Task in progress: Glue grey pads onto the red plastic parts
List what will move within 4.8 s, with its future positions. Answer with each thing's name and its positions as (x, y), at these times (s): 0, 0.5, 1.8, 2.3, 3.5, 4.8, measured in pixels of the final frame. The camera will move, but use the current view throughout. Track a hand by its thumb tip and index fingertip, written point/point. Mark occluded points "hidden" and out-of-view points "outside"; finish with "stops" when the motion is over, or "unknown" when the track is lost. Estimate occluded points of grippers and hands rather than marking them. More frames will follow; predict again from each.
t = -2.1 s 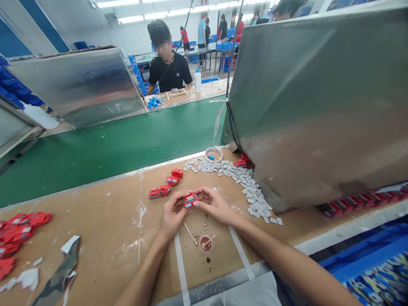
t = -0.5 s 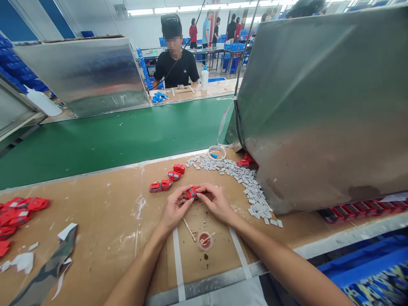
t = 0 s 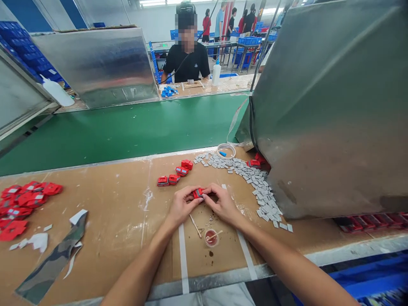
right hand: (204, 195)/(203, 196) (203, 195)/(200, 196) (202, 198)/(200, 200) (203, 197)/(202, 199) (203, 195)/(203, 191) (203, 197)/(201, 188)

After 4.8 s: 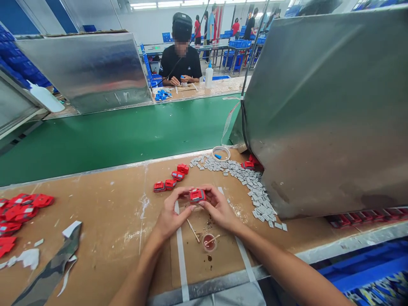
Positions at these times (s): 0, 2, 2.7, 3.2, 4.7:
red plastic part: (170, 184) (173, 189) (187, 201) (189, 196) (195, 201)
wooden glue stick: (212, 240) (212, 240) (210, 240) (207, 245) (202, 193)
left hand: (192, 204)/(193, 193) (176, 183)/(176, 176) (182, 193)/(190, 201) (192, 199)/(192, 197) (198, 203)/(196, 199)
right hand: (198, 202)/(196, 193) (357, 224)/(353, 222) (216, 237)/(212, 233) (207, 250)/(210, 251) (205, 190)/(206, 193)

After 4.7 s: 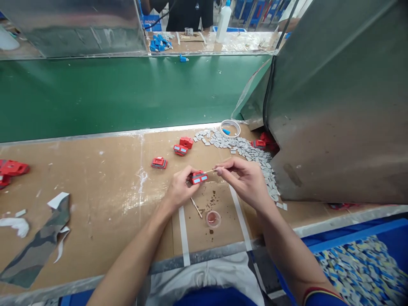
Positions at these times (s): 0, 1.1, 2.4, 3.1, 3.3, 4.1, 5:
wooden glue stick: (210, 171) (224, 188) (220, 222) stops
small grey pad: hidden hidden (225, 163) (205, 173) (210, 169) (205, 175) (207, 178)
left hand: (202, 180)/(200, 176) (200, 180)/(199, 176) (200, 177)/(198, 161) (201, 182)/(199, 165) (201, 184)/(199, 172) (201, 184)/(203, 174) (197, 183)/(203, 176)
right hand: (216, 168)/(216, 171) (230, 190)/(231, 195) (229, 164)/(222, 161) (207, 172)/(203, 174) (211, 170)/(205, 171) (205, 175)/(205, 176) (207, 179)/(207, 181)

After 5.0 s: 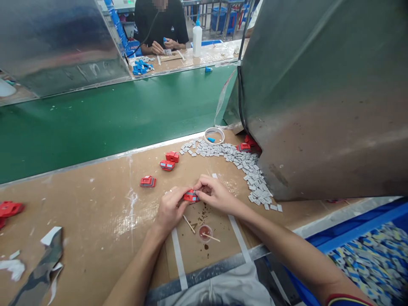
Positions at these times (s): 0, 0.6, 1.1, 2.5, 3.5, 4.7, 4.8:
red plastic part: (191, 196) (189, 201) (183, 196) (186, 189) (332, 217) hidden hidden
red plastic part: (148, 181) (148, 181) (148, 181) (148, 181) (150, 181) (156, 181) (163, 184)
small grey pad: (195, 192) (192, 197) (186, 191) (188, 187) hidden hidden hidden
left hand: (187, 198)/(191, 190) (184, 199)/(192, 195) (178, 198)/(185, 193) (187, 197)/(186, 183) (154, 178)/(154, 173) (156, 181)/(158, 177) (171, 190)/(167, 178)
right hand: (195, 192)/(195, 195) (190, 200)/(193, 200) (188, 202)/(185, 192) (187, 197)/(188, 184) (344, 222)/(336, 223) (294, 217)/(286, 214) (262, 222)/(256, 217)

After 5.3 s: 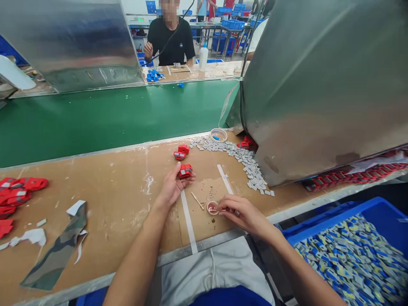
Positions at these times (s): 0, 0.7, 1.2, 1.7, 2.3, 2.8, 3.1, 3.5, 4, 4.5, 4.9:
red plastic part: (186, 172) (190, 176) (182, 174) (174, 169) (188, 173) (192, 174) (193, 174) (193, 175) (193, 175) stops
wooden glue stick: (216, 211) (214, 204) (218, 204) (220, 204) (220, 193) (201, 167) (200, 169) (199, 169) (216, 196) (218, 204) (218, 204)
left hand: (182, 161)/(190, 170) (200, 180)/(197, 171) (185, 177)/(187, 167) (180, 174)/(180, 169) (190, 176)/(191, 171) (196, 177)/(195, 174) stops
right hand: (219, 213)/(216, 214) (220, 202)/(213, 205) (226, 199)/(220, 202) (226, 196)/(221, 201) (226, 183)/(223, 191) (206, 162)/(206, 168) (204, 164)/(205, 171) (203, 165)/(202, 171) (224, 189)/(218, 193) (219, 164)/(215, 163) (220, 153)/(216, 153)

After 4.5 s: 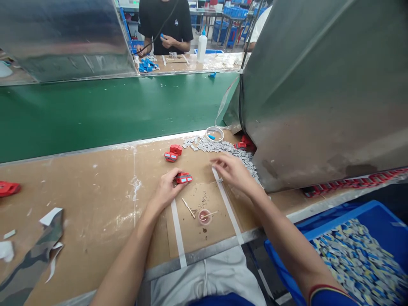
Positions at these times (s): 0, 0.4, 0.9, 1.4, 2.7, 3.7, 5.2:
red plastic part: (184, 178) (184, 178) (188, 180) (194, 185) (192, 187) (193, 179) (190, 183)
small grey pad: hidden (215, 151) (209, 164) (198, 179) (196, 184) (196, 176) (193, 179)
left hand: (186, 182)/(185, 178) (186, 181)/(185, 177) (192, 184)/(191, 171) (197, 189)/(197, 177) (189, 188)/(193, 184) (191, 185)/(191, 182) (192, 188)/(194, 177)
right hand: (213, 168)/(208, 167) (215, 154)/(211, 154) (208, 162)/(207, 165) (198, 178)/(197, 180) (195, 185)/(196, 186) (191, 186)/(192, 179) (197, 184)/(198, 189)

